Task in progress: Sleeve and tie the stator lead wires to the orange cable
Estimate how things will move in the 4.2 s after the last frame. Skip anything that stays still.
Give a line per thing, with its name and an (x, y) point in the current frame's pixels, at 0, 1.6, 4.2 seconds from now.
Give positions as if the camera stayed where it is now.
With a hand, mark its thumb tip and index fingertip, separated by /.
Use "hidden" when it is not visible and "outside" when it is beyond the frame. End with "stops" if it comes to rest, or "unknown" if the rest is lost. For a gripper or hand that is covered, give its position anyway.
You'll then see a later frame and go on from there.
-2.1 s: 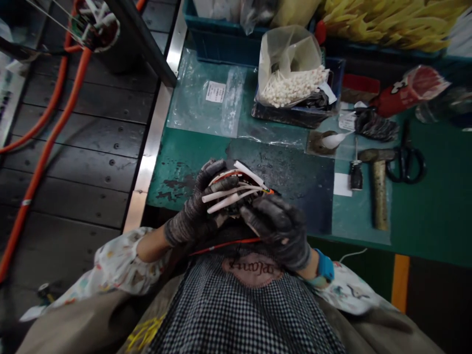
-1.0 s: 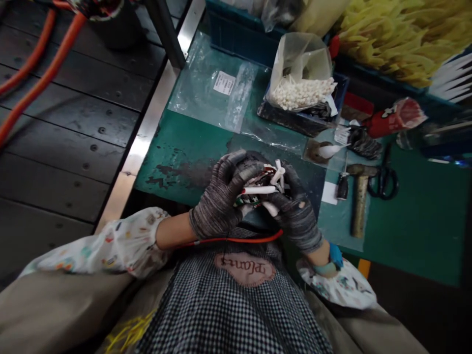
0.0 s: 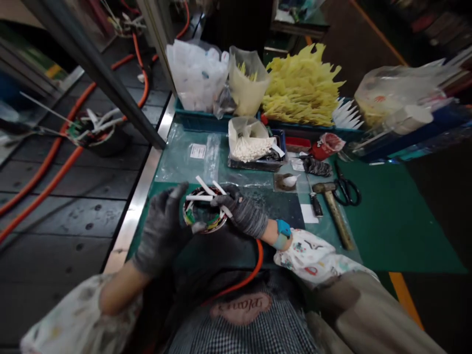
left hand: (200, 215)/(195, 187) (219, 228)/(215, 222) (191, 222)/(199, 226)
right hand: (216, 204)/(208, 201) (224, 246)/(226, 236) (209, 202)/(200, 194)

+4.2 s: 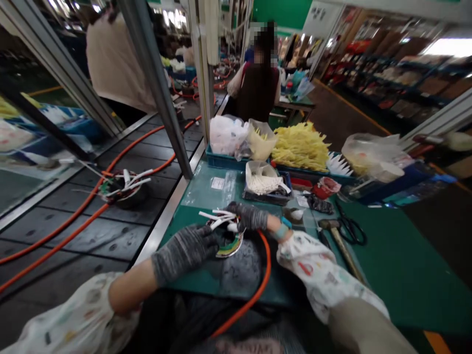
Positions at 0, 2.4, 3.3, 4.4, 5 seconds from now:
stator with white sleeves and orange cable: (225, 236) (226, 232) (224, 234) (219, 231) (219, 228)
small white squeeze bottle: (296, 214) (296, 214) (296, 214) (296, 214) (285, 223)
left hand: (209, 244)/(216, 250) (228, 258)/(224, 248) (226, 257)/(225, 246) (192, 253)/(189, 227) (219, 221)/(223, 208)

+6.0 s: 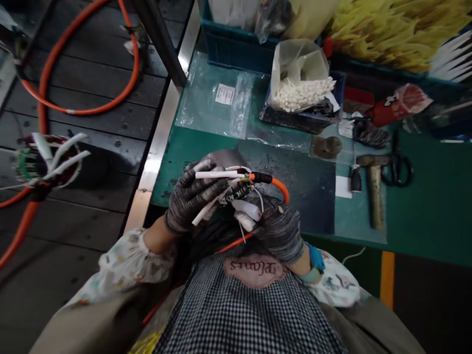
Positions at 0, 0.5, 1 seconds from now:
stator with white sleeves and orange cable: (227, 187) (244, 176) (266, 161)
small white squeeze bottle: (249, 209) (270, 199) (285, 180)
left hand: (216, 199)/(229, 185) (235, 182)/(254, 162) (274, 161)/(284, 142)
right hand: (241, 209)/(245, 195) (263, 197)/(262, 185) (276, 181)/(282, 169)

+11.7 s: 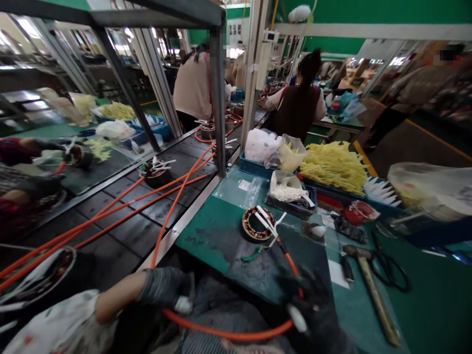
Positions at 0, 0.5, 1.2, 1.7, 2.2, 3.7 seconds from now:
stator with white sleeves and orange cable: (258, 225) (258, 225) (271, 222) (248, 224) (241, 222) (256, 211)
right hand: (290, 304)/(283, 303) (303, 293)/(297, 274) (274, 252)/(272, 238) (252, 240)/(250, 231) unknown

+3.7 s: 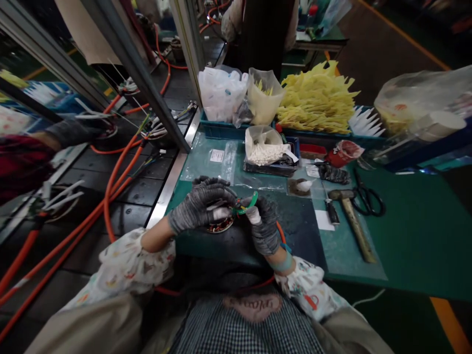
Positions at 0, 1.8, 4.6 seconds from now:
stator with white sleeves and orange cable: (219, 213) (231, 213) (198, 236)
left hand: (235, 210)/(236, 205) (252, 63)/(251, 65) (242, 228)/(249, 223)
right hand: (245, 202)/(238, 204) (228, 214)/(224, 212) unknown

